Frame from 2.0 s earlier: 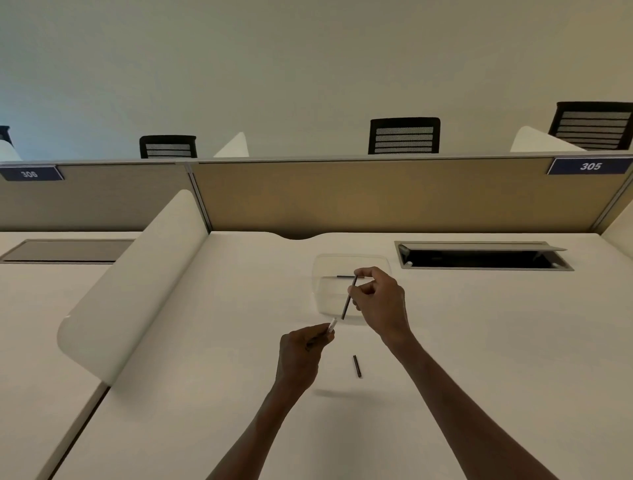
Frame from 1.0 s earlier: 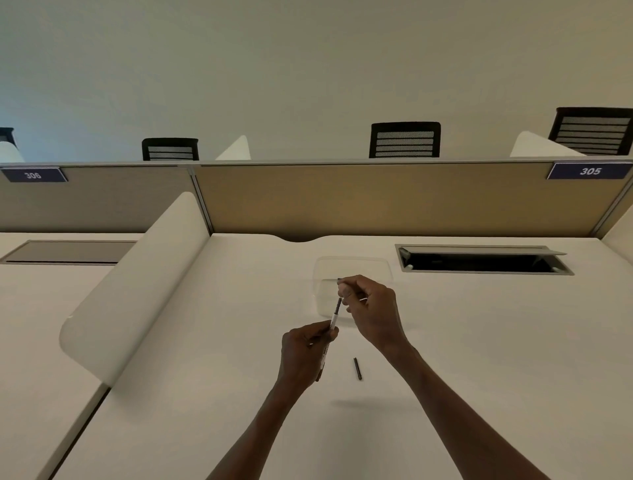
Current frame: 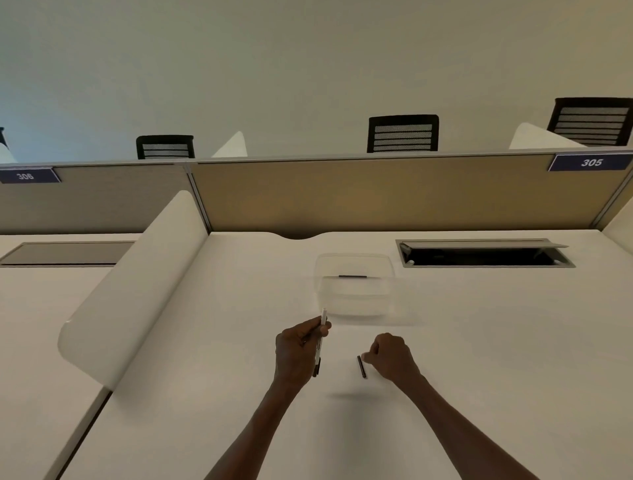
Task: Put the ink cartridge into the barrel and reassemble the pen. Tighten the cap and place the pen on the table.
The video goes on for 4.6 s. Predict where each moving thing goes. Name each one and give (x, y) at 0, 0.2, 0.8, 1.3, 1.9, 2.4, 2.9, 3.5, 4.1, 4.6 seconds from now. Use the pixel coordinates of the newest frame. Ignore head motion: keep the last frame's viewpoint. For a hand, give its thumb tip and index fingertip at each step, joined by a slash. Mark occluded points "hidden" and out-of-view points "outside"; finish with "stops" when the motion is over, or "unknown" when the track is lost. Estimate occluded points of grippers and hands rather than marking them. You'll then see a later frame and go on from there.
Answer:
white pen barrel with black tip: (319, 344) (319, 344) (320, 345) (322, 326) (323, 328) (326, 334) (326, 333) (322, 341) (304, 323) (301, 317)
small black pen end cap: (362, 367) (361, 365) (362, 358) (349, 311) (340, 311) (343, 318) (345, 320) hidden hidden hidden
left hand: (321, 329)/(328, 323) (320, 329)/(327, 322) (321, 329)/(329, 323) (321, 330)/(332, 332) (320, 330)/(329, 322) (329, 335)/(333, 327) (333, 331)/(340, 325) (328, 335)/(336, 343) (323, 329)/(315, 306) (321, 312)/(330, 323)
right hand: (364, 357)/(374, 357) (357, 368)/(372, 365) (365, 362)/(374, 363) (356, 313)/(354, 315) (347, 308)/(347, 309) (353, 311)/(346, 311) (347, 319)/(338, 312) (346, 335)/(352, 341) (342, 316)/(344, 334) (338, 325)/(338, 324)

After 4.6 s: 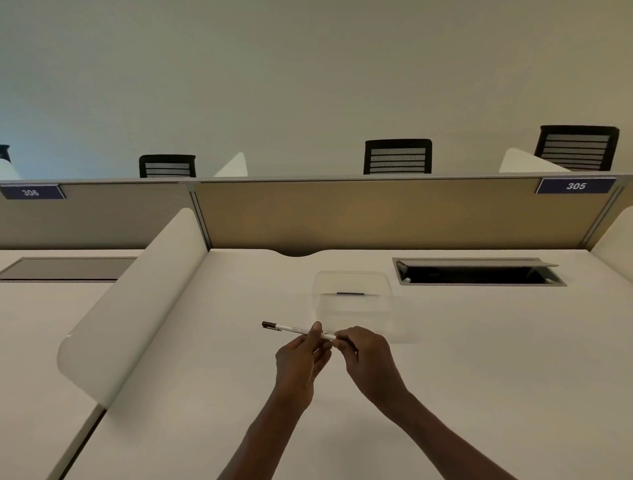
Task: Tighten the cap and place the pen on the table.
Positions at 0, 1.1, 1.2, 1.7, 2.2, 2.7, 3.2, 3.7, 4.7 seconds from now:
white pen barrel with black tip: (301, 332) (290, 320) (291, 320) (290, 318) (290, 316) (290, 321) (287, 318) stops
left hand: (320, 327)/(329, 338) (308, 318)/(316, 320) (308, 319)/(316, 321) (308, 318)/(317, 319) (308, 315)/(317, 317) (309, 320)/(317, 322) (307, 316)/(316, 322) stops
right hand: (337, 340)/(337, 339) (323, 330)/(327, 331) (323, 331)/(328, 332) (326, 328)/(333, 335) (327, 329)/(335, 338) (324, 332)/(335, 335) (331, 313)/(330, 338) (323, 322)/(328, 345) (327, 327)/(321, 342)

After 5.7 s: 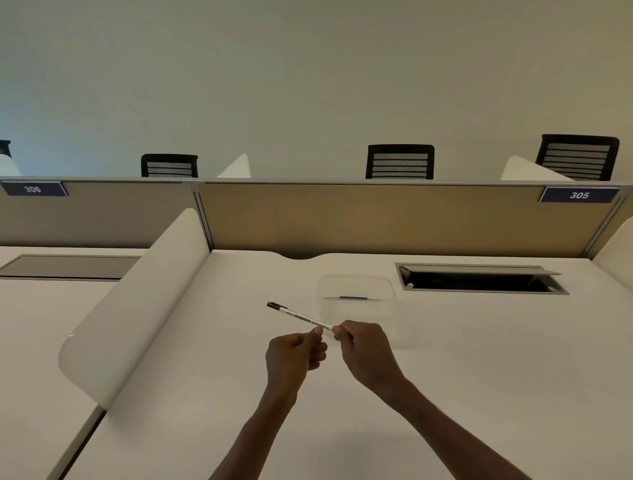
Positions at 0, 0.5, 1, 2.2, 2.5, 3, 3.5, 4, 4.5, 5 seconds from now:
white pen barrel with black tip: (304, 319) (304, 335) (301, 333) (316, 335) (329, 330) (356, 326) (358, 323) (371, 324) (374, 328) (371, 331)
small black pen end cap: hidden hidden hidden (348, 315) (355, 308) (367, 296) (366, 289) hidden hidden hidden
left hand: (319, 328)/(324, 340) (319, 333)/(332, 332) (319, 337)/(331, 335) (329, 325)/(341, 317) (339, 323)/(354, 321) (327, 354)/(300, 321) (315, 378)/(289, 350) stops
right hand: (338, 326)/(340, 343) (345, 334)/(351, 342) (345, 328)/(345, 352) (365, 312)/(344, 326) (345, 317)/(343, 317) (363, 300)/(360, 301) (362, 295)/(358, 297) (374, 277)/(373, 310) (375, 292)/(380, 313) (371, 295)/(377, 315)

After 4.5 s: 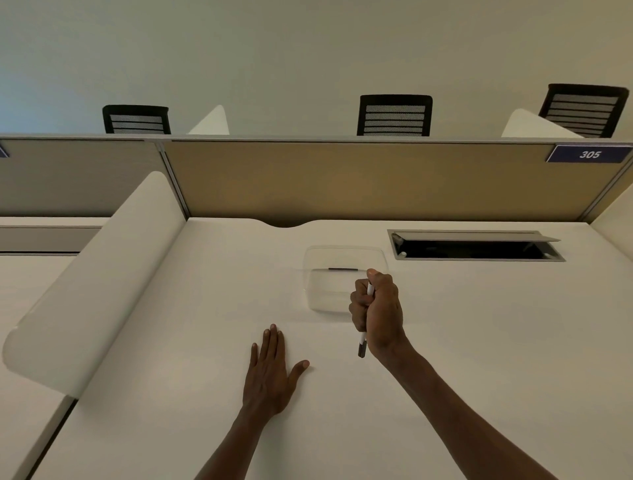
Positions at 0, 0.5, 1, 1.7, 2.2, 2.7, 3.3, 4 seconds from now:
white pen barrel with black tip: (367, 318) (363, 321) (361, 325) (362, 317) (362, 308) (358, 307) (349, 352) (348, 372)
small black pen end cap: hidden hidden hidden hidden (407, 279) (394, 333) (379, 392) (352, 409)
left hand: (303, 360)/(275, 330) (304, 359)/(274, 330) (303, 359)/(275, 329) (298, 352)/(274, 328) (320, 318)/(337, 338) (315, 322)/(317, 314) (320, 323)/(323, 309) (310, 357)/(300, 335)
right hand: (368, 276)/(374, 301) (364, 279)/(370, 302) (360, 283)/(366, 308) (376, 268)/(381, 297) (399, 270)/(389, 295) (397, 289)/(371, 301) (363, 375)/(365, 380) (349, 388)/(357, 391)

